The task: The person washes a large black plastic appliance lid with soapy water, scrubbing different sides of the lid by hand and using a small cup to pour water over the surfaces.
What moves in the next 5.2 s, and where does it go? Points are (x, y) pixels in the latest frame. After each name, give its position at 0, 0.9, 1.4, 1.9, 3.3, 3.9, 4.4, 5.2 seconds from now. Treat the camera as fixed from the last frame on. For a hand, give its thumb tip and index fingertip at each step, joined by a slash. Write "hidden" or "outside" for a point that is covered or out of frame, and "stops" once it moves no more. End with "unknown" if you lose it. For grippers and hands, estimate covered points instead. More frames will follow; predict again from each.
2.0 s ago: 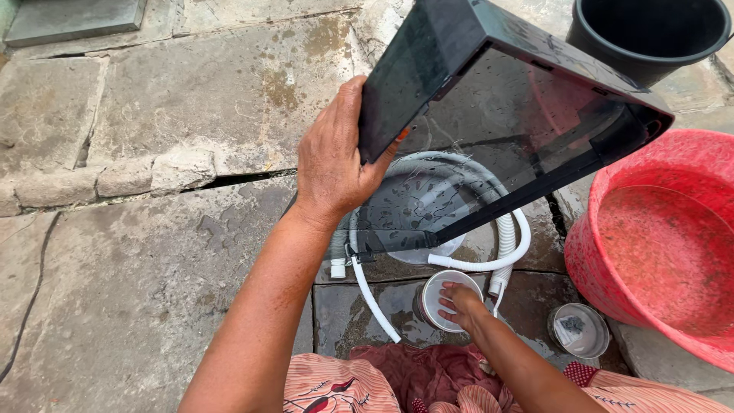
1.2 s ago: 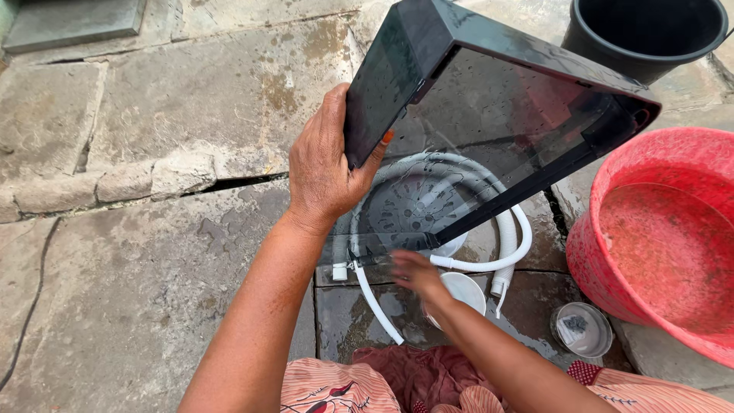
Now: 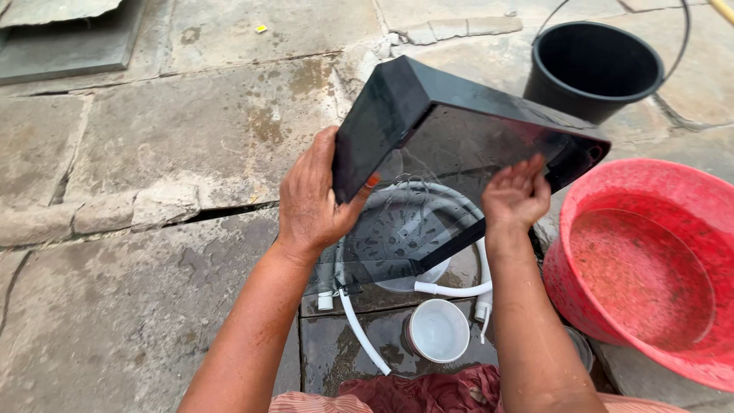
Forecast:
black translucent plastic appliance lid: (442, 178) (434, 153) (426, 148) (440, 150) (434, 151) (429, 148) (398, 208) (432, 240)
left hand: (379, 174)/(341, 131) (386, 168)/(344, 125) (383, 171)/(343, 124) (387, 179)/(349, 120) (393, 181)/(357, 123) (386, 170)/(345, 115) (392, 141)/(322, 97) (466, 173)/(348, 148)
right hand: (538, 173)/(539, 160) (445, 179)/(428, 165) (434, 211)/(420, 206) (438, 200)/(421, 191) (494, 221)/(480, 215) (400, 238)/(389, 224) (433, 382)/(433, 360) (429, 332)/(474, 260)

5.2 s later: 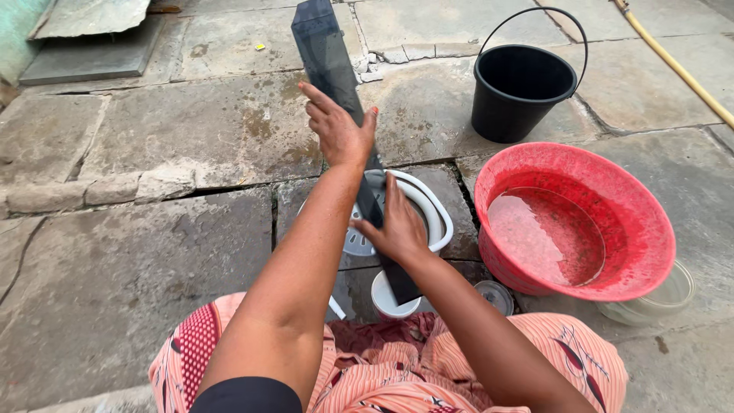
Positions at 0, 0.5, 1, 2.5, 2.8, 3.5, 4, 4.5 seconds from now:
black translucent plastic appliance lid: (356, 155) (352, 184) (338, 166) (325, 148) (326, 155) (348, 165) stops
left hand: (377, 111)/(298, 88) (329, 141)/(257, 97) (297, 149)/(231, 91) (264, 151)/(220, 91) (249, 159)/(219, 98) (266, 166)/(238, 101) (269, 166)/(244, 95) (274, 163)/(248, 94)
right hand: (356, 223)/(386, 172) (413, 231)/(428, 175) (422, 189)/(427, 139) (463, 130)/(449, 129) (441, 151)/(440, 150) (406, 177)/(399, 156) (406, 174)/(396, 154) (436, 110)/(435, 82)

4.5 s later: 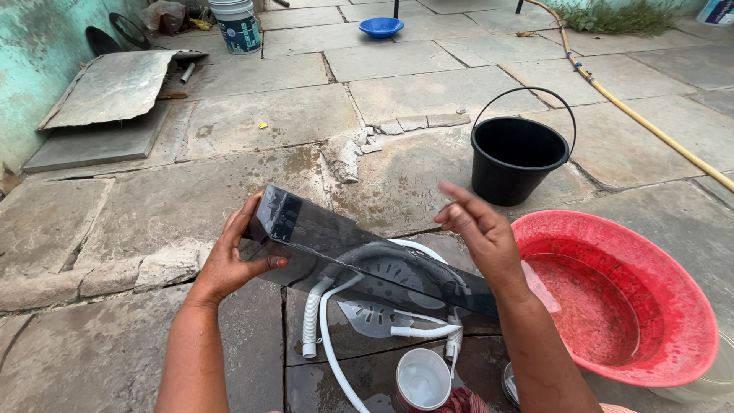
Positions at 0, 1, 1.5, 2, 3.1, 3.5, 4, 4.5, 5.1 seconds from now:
black translucent plastic appliance lid: (367, 264) (367, 270) (367, 271) (367, 268) (355, 249) (336, 224) (334, 213) (327, 235) (334, 238)
left hand: (288, 268)/(262, 198) (291, 272)/(270, 197) (293, 274)/(275, 196) (294, 272)/(275, 196) (279, 253)/(240, 190) (301, 224)/(245, 166) (313, 205)/(255, 156) (295, 203)/(270, 170) (213, 276)/(233, 268)
right hand: (459, 212)/(454, 183) (431, 273)/(425, 274) (434, 274)/(429, 277) (433, 274)/(429, 276) (418, 316)/(411, 310) (383, 365)/(382, 368) (367, 282)/(373, 293) (254, 163)/(254, 158) (276, 163)/(280, 157)

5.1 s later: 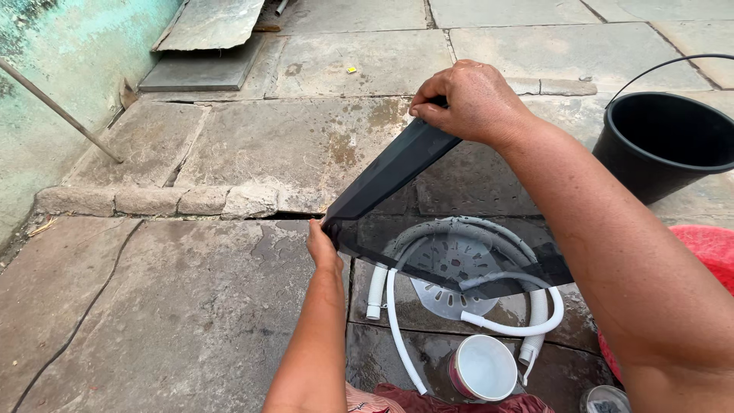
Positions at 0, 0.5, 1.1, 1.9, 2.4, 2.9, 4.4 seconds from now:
black translucent plastic appliance lid: (447, 206) (460, 203) (448, 183) (492, 201) (497, 203) (483, 201) (525, 193)
small white plastic cup with pink label: (483, 368) (483, 368) (483, 368) (483, 368) (483, 368) (490, 356) (486, 230)
left hand: (308, 218)/(326, 213) (377, 169)/(378, 166) (453, 158)/(421, 138) (459, 172)/(448, 141) (425, 163)/(423, 133) (384, 187)/(376, 158) (436, 165)/(417, 134)
right hand: (418, 111)/(421, 104) (430, 100)/(453, 94) (510, 79)/(526, 85) (604, 127)/(607, 125) (506, 397)/(492, 389) (510, 354)/(494, 343) (520, 214)/(496, 189)

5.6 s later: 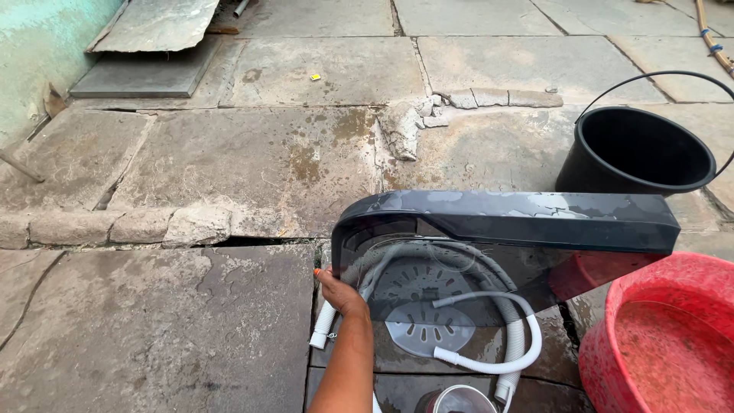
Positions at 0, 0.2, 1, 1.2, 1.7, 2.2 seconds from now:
black translucent plastic appliance lid: (487, 252) (486, 247) (483, 237) (489, 242) (480, 233) (521, 250)
left hand: (315, 268)/(341, 259) (314, 268)/(340, 260) (336, 253)/(332, 239) (331, 290)/(329, 286) (327, 265)/(321, 258) (402, 182)/(400, 179)

